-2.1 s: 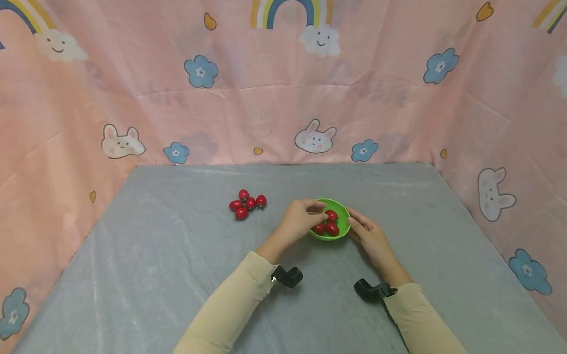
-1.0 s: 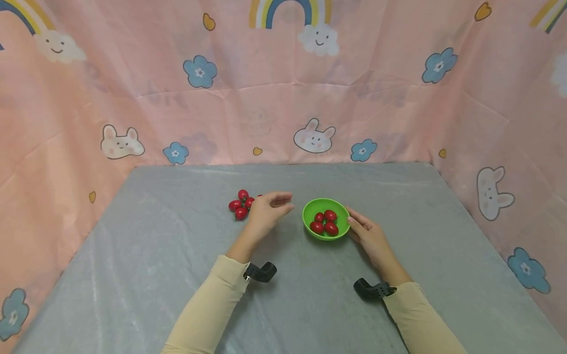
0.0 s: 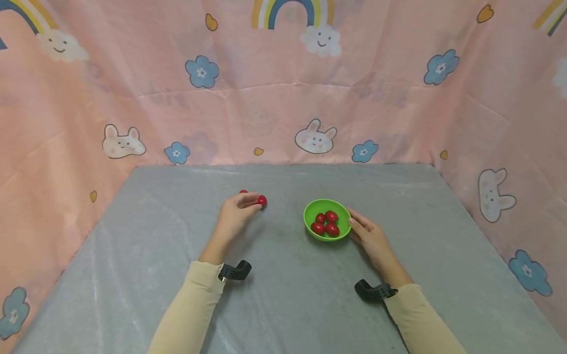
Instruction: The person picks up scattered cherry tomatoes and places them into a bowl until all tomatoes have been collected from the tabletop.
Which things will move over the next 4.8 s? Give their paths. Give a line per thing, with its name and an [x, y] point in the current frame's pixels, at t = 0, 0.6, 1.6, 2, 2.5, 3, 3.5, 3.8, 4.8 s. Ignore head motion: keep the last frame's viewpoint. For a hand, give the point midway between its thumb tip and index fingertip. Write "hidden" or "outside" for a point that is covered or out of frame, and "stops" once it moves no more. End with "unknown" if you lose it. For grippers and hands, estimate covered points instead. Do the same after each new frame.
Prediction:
red cherry tomato: [243, 214] [243, 214] [243, 214] [243, 213] [243, 213] [243, 213] [243, 211] [244, 208] [275, 197]
left hand: [269, 200] [257, 200] [256, 206] [257, 209] [256, 211] [256, 212] [256, 209] [257, 206] [285, 196]

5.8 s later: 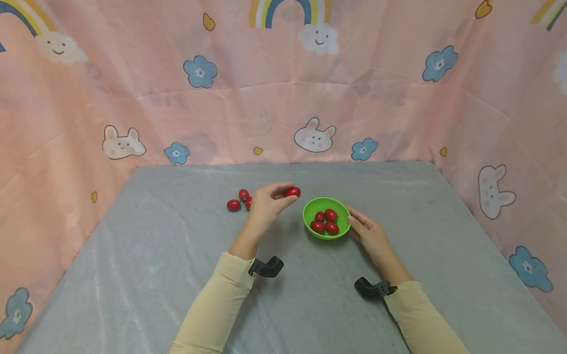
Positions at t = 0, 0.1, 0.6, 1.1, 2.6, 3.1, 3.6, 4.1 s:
red cherry tomato: [293, 193] [295, 193] [303, 196] [310, 199] [324, 220] [324, 222] [324, 225] [325, 231]
left hand: [304, 191] [305, 191] [313, 193] [321, 197] [336, 217] stops

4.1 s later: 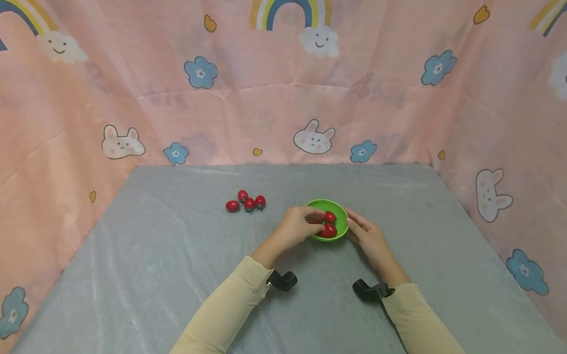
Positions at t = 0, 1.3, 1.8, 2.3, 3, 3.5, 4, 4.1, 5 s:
left hand: [333, 221] [273, 199] [259, 199] [246, 197] [241, 197] [242, 199] [244, 203] stops

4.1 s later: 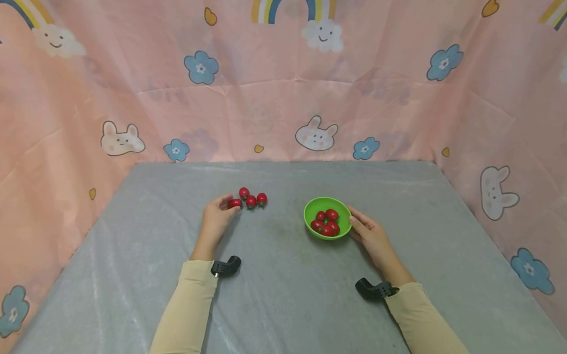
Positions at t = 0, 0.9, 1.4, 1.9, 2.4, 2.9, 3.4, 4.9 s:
red cherry tomato: [235, 204] [236, 205] [237, 205] [237, 205] [233, 201] [236, 197] [248, 193] [304, 195]
left hand: [246, 201] [246, 203] [248, 203] [249, 204] [244, 200] [248, 196] [259, 192] [314, 195]

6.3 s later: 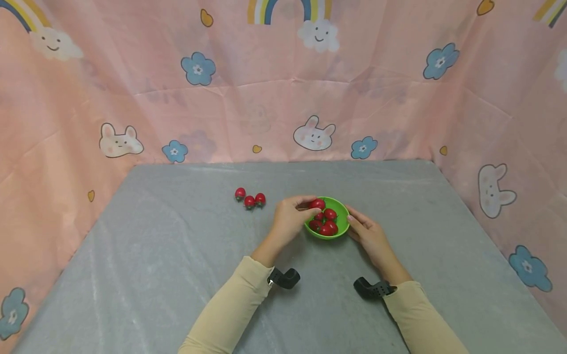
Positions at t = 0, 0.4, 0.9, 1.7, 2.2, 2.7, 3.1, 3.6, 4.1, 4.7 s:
left hand: [327, 204] [332, 210] [332, 213] [332, 216] [331, 216] [325, 208] [305, 198] [286, 193] [267, 187] [250, 183]

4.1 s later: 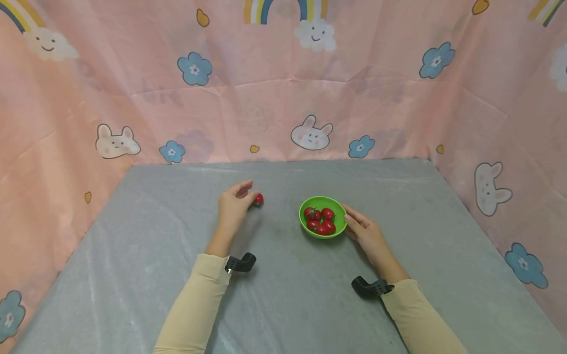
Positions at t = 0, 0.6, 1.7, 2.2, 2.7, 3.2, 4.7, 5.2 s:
red cherry tomato: [238, 193] [238, 193] [238, 193] [237, 193] [238, 192] [238, 193] [264, 190] [280, 196]
left hand: [265, 187] [248, 183] [247, 188] [248, 190] [248, 190] [248, 191] [274, 190] [291, 195]

